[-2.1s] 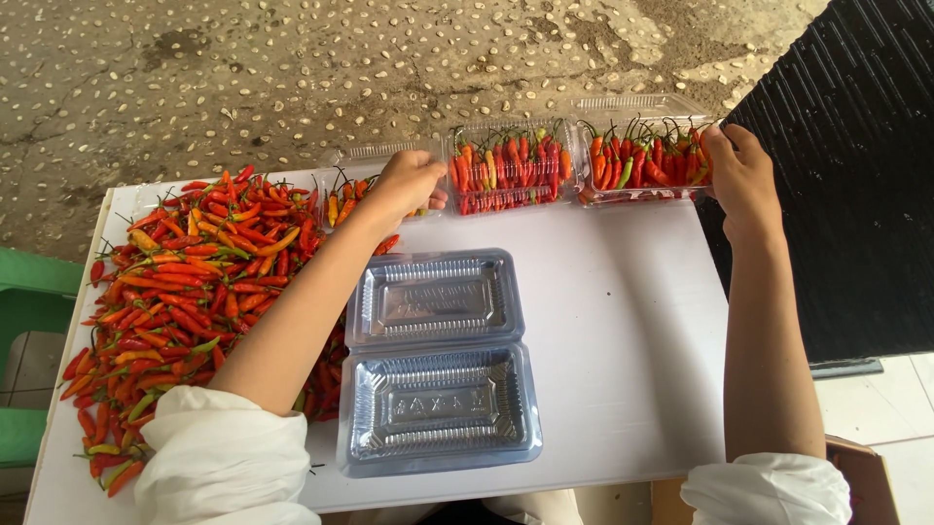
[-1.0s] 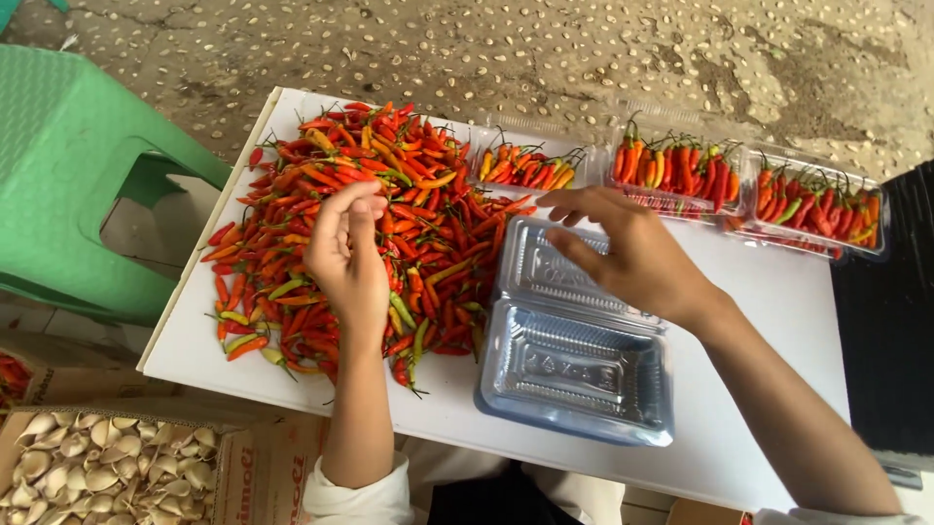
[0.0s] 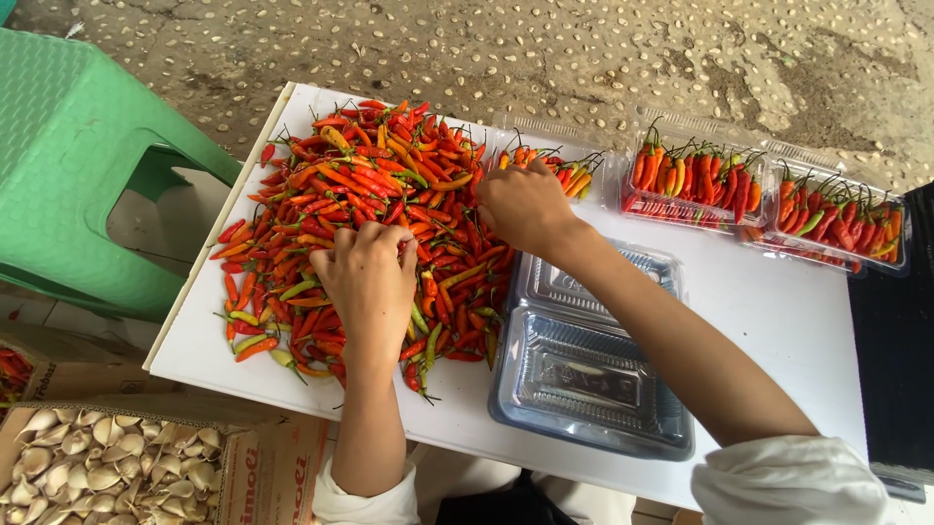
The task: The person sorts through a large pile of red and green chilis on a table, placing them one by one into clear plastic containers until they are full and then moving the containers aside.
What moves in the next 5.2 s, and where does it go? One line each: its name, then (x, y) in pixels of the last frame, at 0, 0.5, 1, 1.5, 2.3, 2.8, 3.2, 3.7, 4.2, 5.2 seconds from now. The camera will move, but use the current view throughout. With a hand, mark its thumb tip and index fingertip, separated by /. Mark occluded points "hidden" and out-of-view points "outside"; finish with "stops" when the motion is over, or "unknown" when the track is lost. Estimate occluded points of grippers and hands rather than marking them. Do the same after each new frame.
orange chili: hidden (499, 241) (564, 308) (529, 341) (536, 366) stops
small curled red chili: hidden (551, 275) (589, 361) (559, 362) (547, 380) (543, 387) stops
left hand: (413, 247)/(407, 241) (476, 243)/(474, 236) (563, 285)/(566, 285) (568, 306)/(570, 312) (556, 329)/(566, 323) (552, 324)/(563, 320) (555, 274)/(560, 272) (444, 174)/(448, 165) (374, 168)/(385, 154) (382, 205)/(396, 186)
right hand: (483, 208)/(490, 207) (597, 279)/(593, 278) (629, 349)/(628, 340) (588, 347)/(591, 344) (577, 364)/(585, 362) (567, 365)/(561, 358) (559, 362)/(548, 353) (548, 359)/(548, 354) (558, 355)/(549, 344) (432, 197)/(424, 186)

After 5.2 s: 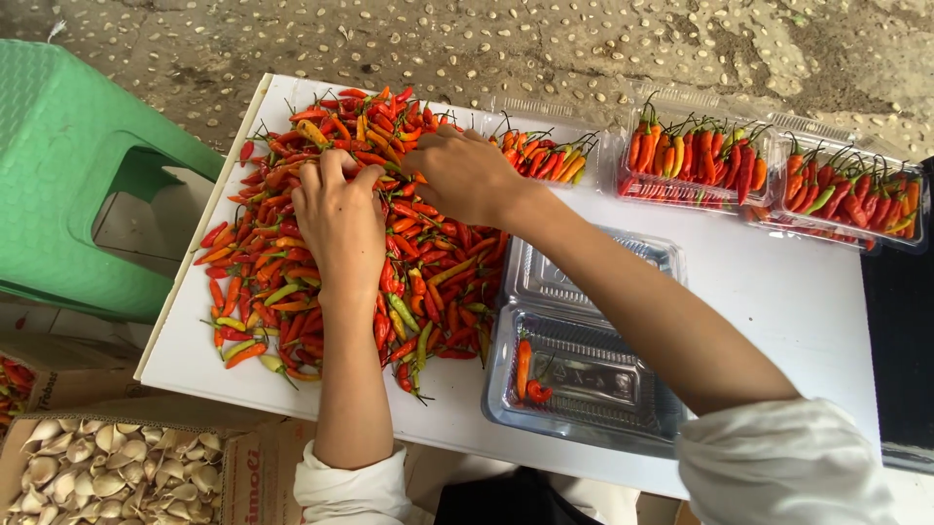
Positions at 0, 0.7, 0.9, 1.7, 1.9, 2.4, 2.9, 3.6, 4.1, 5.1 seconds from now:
long orange chili: hidden hidden hidden hidden (308, 146) (313, 140) (523, 252) (602, 365) stops
left hand: (365, 201)/(377, 180) (323, 151)/(320, 140) (309, 158)/(304, 154) (294, 159)/(294, 155) (283, 157)/(280, 151) (280, 146)/(279, 139) (487, 234)/(498, 226) (586, 323)/(603, 305) (581, 350)/(584, 331) (560, 334)/(557, 334)
right hand: (416, 190)/(408, 178) (342, 137)/(358, 137) (336, 152)/(337, 147) (346, 156)/(329, 152) (336, 164)/(331, 165) (341, 168)/(336, 166) (604, 316)/(584, 286) (661, 353)/(631, 319) (614, 335)/(583, 320) (608, 341)/(588, 336)

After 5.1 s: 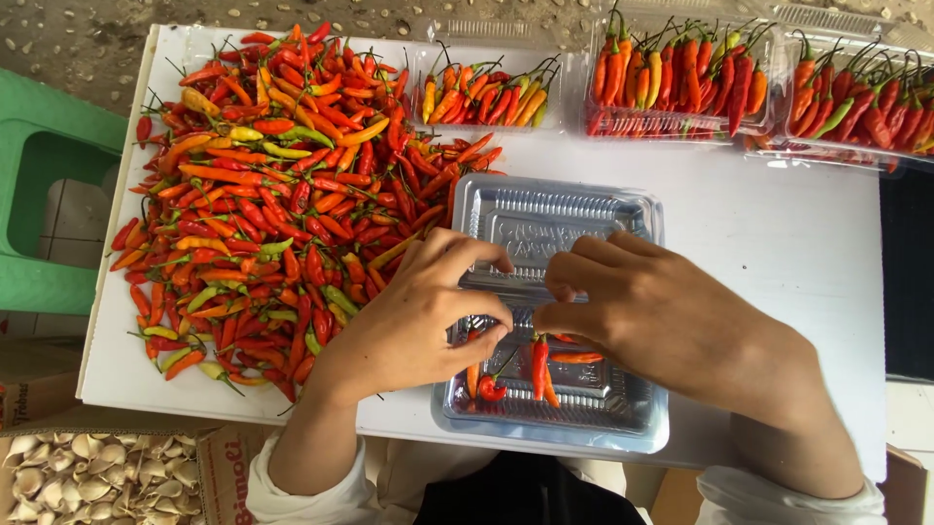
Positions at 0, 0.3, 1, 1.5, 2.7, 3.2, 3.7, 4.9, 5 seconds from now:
slender red chili: (539, 366) (502, 355) (485, 361) (485, 357) (486, 365) stops
long orange chili: (550, 388) (550, 388) (550, 388) (512, 373) (506, 361) (499, 369) stops
short red-orange chili: (566, 337) hidden hidden hidden hidden hidden hidden (521, 361) (515, 360)
left hand: (507, 331)/(503, 330) (499, 318)/(491, 308) (496, 332)/(491, 321) (498, 328)/(493, 321) (494, 334)/(492, 327) (492, 333)/(480, 323) (495, 348)/(487, 326) (517, 341)/(518, 343) (503, 343)/(512, 340)
right hand: (563, 334)/(539, 331) (519, 316)/(522, 314) (544, 335)/(529, 316) (557, 352)/(527, 337) (532, 319)/(525, 323) (509, 313)/(510, 318) (541, 328)/(510, 305) (633, 351)/(619, 363) (622, 343)/(629, 352)

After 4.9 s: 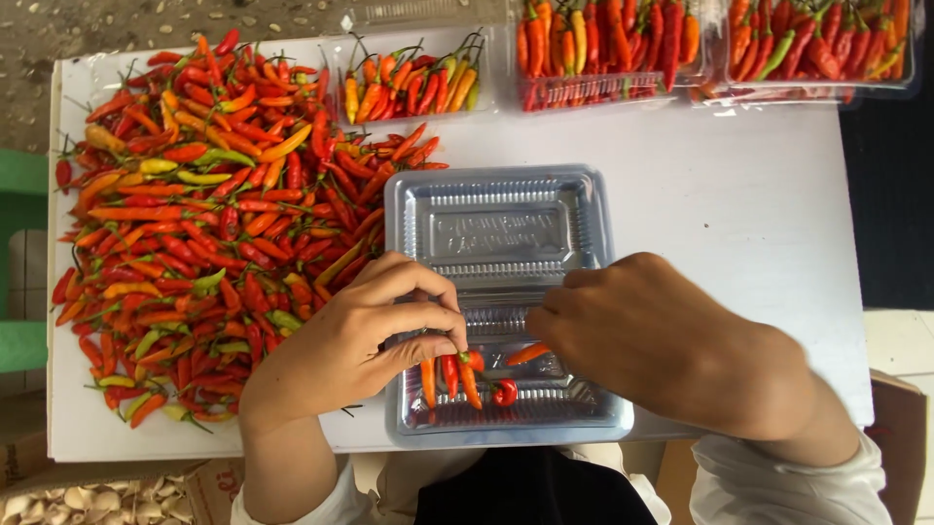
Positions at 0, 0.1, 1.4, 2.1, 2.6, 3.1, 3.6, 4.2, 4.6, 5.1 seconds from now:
small curled red chili: (505, 392) (505, 392) (505, 392) (523, 375) (501, 377) (507, 388) (414, 406) (417, 403) (421, 403) (426, 400)
orange chili: (528, 353) (532, 351) (468, 376) stops
left hand: (454, 346)/(458, 347) (439, 350)/(451, 345) (428, 343)/(420, 337) (430, 341)/(433, 332) (433, 339)/(428, 333) (438, 341)/(430, 335) (417, 309)/(420, 302) (412, 299)/(415, 299) (412, 298)/(417, 294) (211, 196)/(217, 203)
right hand: (590, 332)/(577, 346) (574, 327)/(581, 336) (481, 333)/(486, 344) (547, 337)/(534, 343) (522, 337)/(518, 347) (524, 342)/(520, 354) (420, 362)/(443, 371) (402, 351)/(419, 364) (410, 348)/(428, 365) (435, 394)/(417, 371)

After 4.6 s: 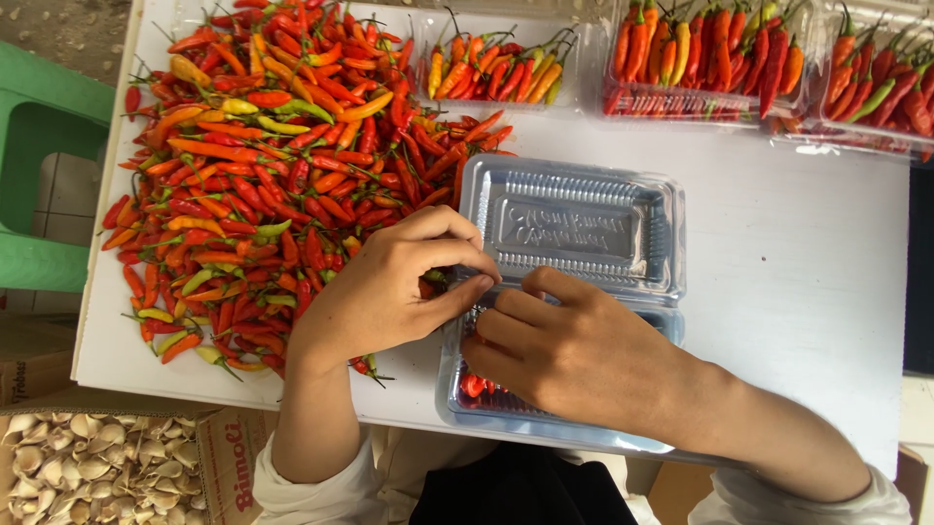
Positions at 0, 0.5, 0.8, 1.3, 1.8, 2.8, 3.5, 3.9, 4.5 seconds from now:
orange-green chili: hidden hidden hidden hidden hidden hidden (305, 120) (479, 248) (609, 395)
long red chili: hidden hidden hidden hidden hidden hidden hidden (547, 394) (625, 349)
left hand: (490, 278)/(493, 276) (320, 144)/(318, 152) (220, 170)/(210, 127) (268, 178)/(245, 140) (272, 175)/(249, 149) (280, 172)/(283, 159) (272, 135)/(270, 129) (440, 251)/(453, 235) (596, 355)/(618, 328)
right hand: (481, 328)/(496, 347) (506, 377)/(491, 350) (466, 317)/(449, 300) (307, 155)/(297, 143) (304, 149)/(315, 126) (325, 154)/(328, 141) (337, 138)/(351, 123) (558, 396)/(548, 355) (646, 322)/(625, 309)

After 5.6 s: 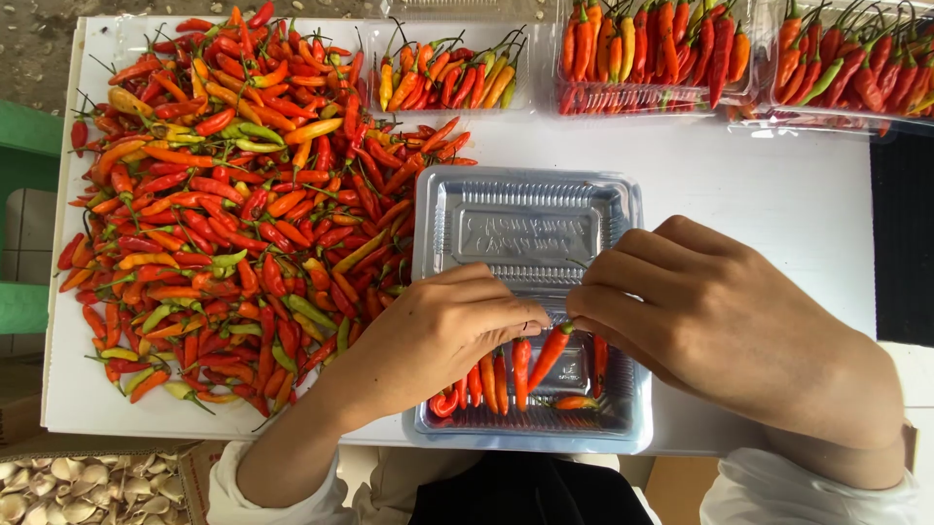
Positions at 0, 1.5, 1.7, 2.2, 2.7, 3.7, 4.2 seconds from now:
long red chili: (547, 357) (530, 364) (527, 370) (527, 369) (530, 370) (536, 348) hidden
left hand: (530, 335)/(546, 315) (513, 307)/(524, 291) (514, 313)/(520, 294) (522, 317)/(517, 302) (521, 326)/(527, 291) (557, 388)/(544, 379) (553, 404)/(555, 400)
right hand: (589, 318)/(579, 305) (557, 319)/(532, 304) (546, 319)/(529, 315) (542, 314)/(539, 314) (539, 306)/(543, 306) (580, 282)/(590, 270) (629, 307)/(637, 295)

